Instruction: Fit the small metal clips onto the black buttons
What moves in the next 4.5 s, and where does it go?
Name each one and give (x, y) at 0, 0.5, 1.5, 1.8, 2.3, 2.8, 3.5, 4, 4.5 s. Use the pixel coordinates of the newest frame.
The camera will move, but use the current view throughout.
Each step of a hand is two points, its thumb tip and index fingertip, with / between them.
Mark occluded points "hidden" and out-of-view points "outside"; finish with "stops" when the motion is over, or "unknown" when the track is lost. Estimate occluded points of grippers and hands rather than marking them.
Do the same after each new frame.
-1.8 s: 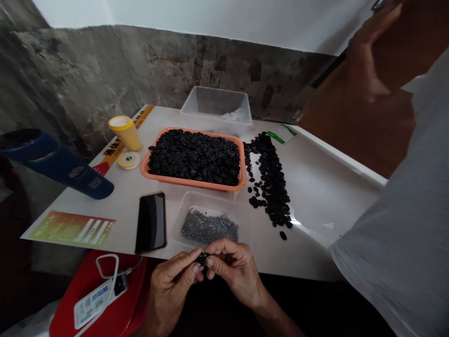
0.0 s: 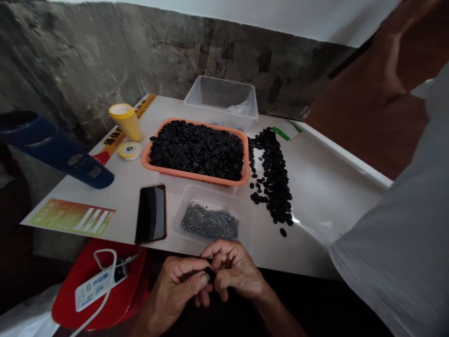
left hand: (210, 273)/(216, 286) (213, 273)/(219, 295) (213, 274)/(220, 296) (210, 265)/(218, 272) (203, 266)/(207, 260) (205, 284)/(210, 260) (201, 288)/(208, 263) (202, 285)/(207, 262) (201, 283)/(208, 260)
right hand: (213, 284)/(201, 257) (211, 286)/(203, 258) (213, 281)/(203, 261) (218, 273)/(205, 252) (208, 276)/(209, 264) (213, 277)/(213, 265) (211, 277)/(210, 268) (210, 276)/(208, 267) (207, 278)/(207, 267)

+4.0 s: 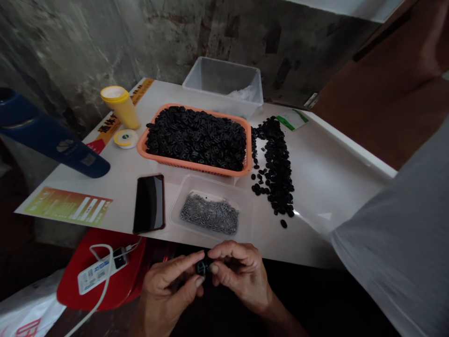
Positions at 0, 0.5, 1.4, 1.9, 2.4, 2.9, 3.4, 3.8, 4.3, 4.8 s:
black button with metal clip: (203, 267) (202, 266) (202, 266) (200, 262) (200, 259) (205, 274) (205, 275) (206, 277) (193, 247) hidden
left hand: (201, 275)/(206, 253) (200, 273)/(207, 251) (202, 268)/(208, 263) (199, 263)/(205, 259) (200, 258)/(205, 257) (205, 272)/(213, 275) (207, 273)/(217, 278) (209, 276)/(221, 286) (191, 246)/(196, 243) (181, 154)/(178, 145)
right hand: (210, 267)/(208, 258) (207, 269)/(206, 258) (206, 273)/(205, 266) (206, 264)/(201, 258) (211, 256)/(202, 247) (207, 284)/(197, 254) (211, 288)/(198, 260) (211, 288)/(201, 265) (211, 256)/(200, 240) (272, 202)/(269, 199)

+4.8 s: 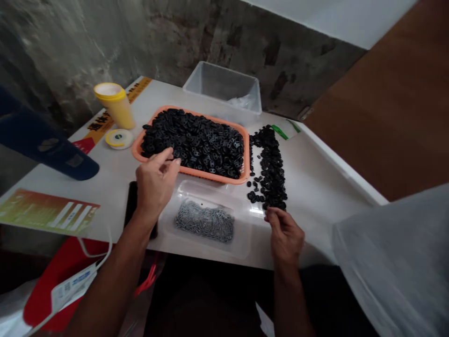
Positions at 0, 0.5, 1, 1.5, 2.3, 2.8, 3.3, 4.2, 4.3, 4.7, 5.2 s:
black oval button: hidden hidden hidden hidden (256, 212) (235, 235) (218, 233) (221, 228) (220, 229) (214, 235) (211, 242)
small metal clip: hidden hidden hidden hidden hidden (217, 232) (211, 229) (206, 228) (206, 228) (210, 233) (208, 239)
left hand: (181, 160)/(177, 149) (190, 220)/(194, 214) (194, 226)/(197, 220) (193, 221)/(197, 215) (202, 222)/(208, 230) (217, 231)/(219, 234) (211, 230)/(213, 233) (207, 225)/(207, 225) (206, 225)/(205, 223) (209, 231)/(206, 227) (203, 236)/(209, 233)
right hand: (269, 211)/(266, 208) (247, 186)/(246, 187) (259, 187)/(255, 187) (260, 191)/(257, 192) (256, 211)/(256, 204) (235, 235)/(233, 229) (221, 232)/(210, 228) (222, 228)/(218, 230) (221, 229)/(216, 228) (215, 235)/(209, 236) (211, 240)/(208, 249)

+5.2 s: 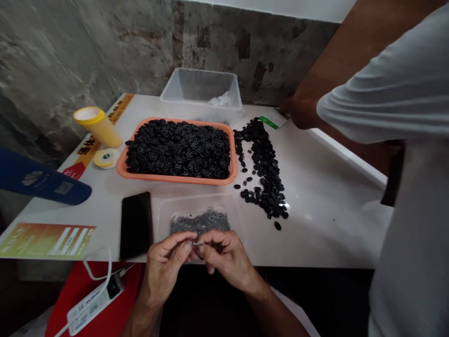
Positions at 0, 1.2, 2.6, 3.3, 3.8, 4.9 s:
black oval button: (199, 247) (199, 245) (189, 250) (192, 245) (219, 245) hidden
small metal clip: (196, 244) (195, 246) (187, 254) (186, 247) (215, 247) hidden
left hand: (192, 242)/(197, 238) (187, 245)/(190, 242) (184, 251)/(188, 249) (164, 243)/(170, 234) (172, 267)/(177, 254) (254, 184)/(249, 178)
right hand: (198, 246)/(196, 255) (201, 244)/(199, 239) (189, 252)/(187, 251) (191, 246)/(191, 241) (220, 242)/(218, 239) unknown

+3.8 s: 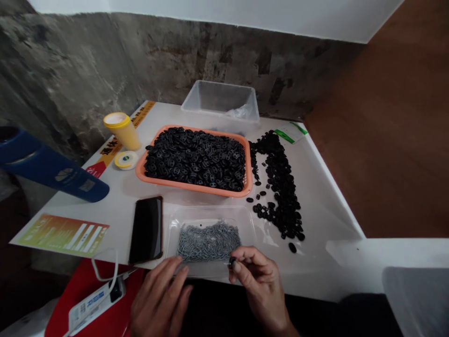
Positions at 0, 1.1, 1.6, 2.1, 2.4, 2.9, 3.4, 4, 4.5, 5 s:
black oval button: (232, 263) hidden hidden (295, 264) (257, 250) (225, 255) (221, 258) (226, 253) (218, 261) (219, 260)
small metal clip: (229, 265) hidden hidden (289, 265) (252, 250) (220, 257) (216, 260) (223, 255) (214, 264) (214, 260)
black oval button: hidden hidden hidden hidden (235, 245) (216, 267) (207, 257) (205, 262) (206, 265) (196, 261)
left hand: (181, 280)/(188, 267) (270, 200)/(264, 193) (269, 207)/(267, 206) (277, 205)/(284, 203) (231, 235)/(235, 227) (217, 267)/(217, 252) (205, 257)/(205, 242) (206, 264)/(204, 249) (203, 273)/(208, 255) (196, 263)/(195, 249)

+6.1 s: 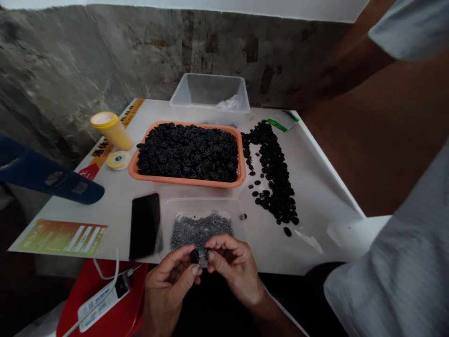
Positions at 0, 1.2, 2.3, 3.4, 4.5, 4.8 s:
black oval button: (206, 254) (202, 260) (201, 263) (201, 278) (195, 272) (161, 212)
black oval button: (194, 256) (198, 260) (198, 261) (199, 277) (193, 273) (159, 212)
left hand: (198, 264)/(193, 247) (198, 268)/(200, 250) (196, 261)/(200, 254) (200, 276)/(209, 277) (194, 273)/(204, 273) (157, 216)/(155, 204)
right hand: (207, 253)/(206, 250) (202, 262)/(201, 258) (202, 267)/(200, 259) (199, 282)/(196, 263) (190, 281)/(191, 263) (260, 217)/(254, 214)

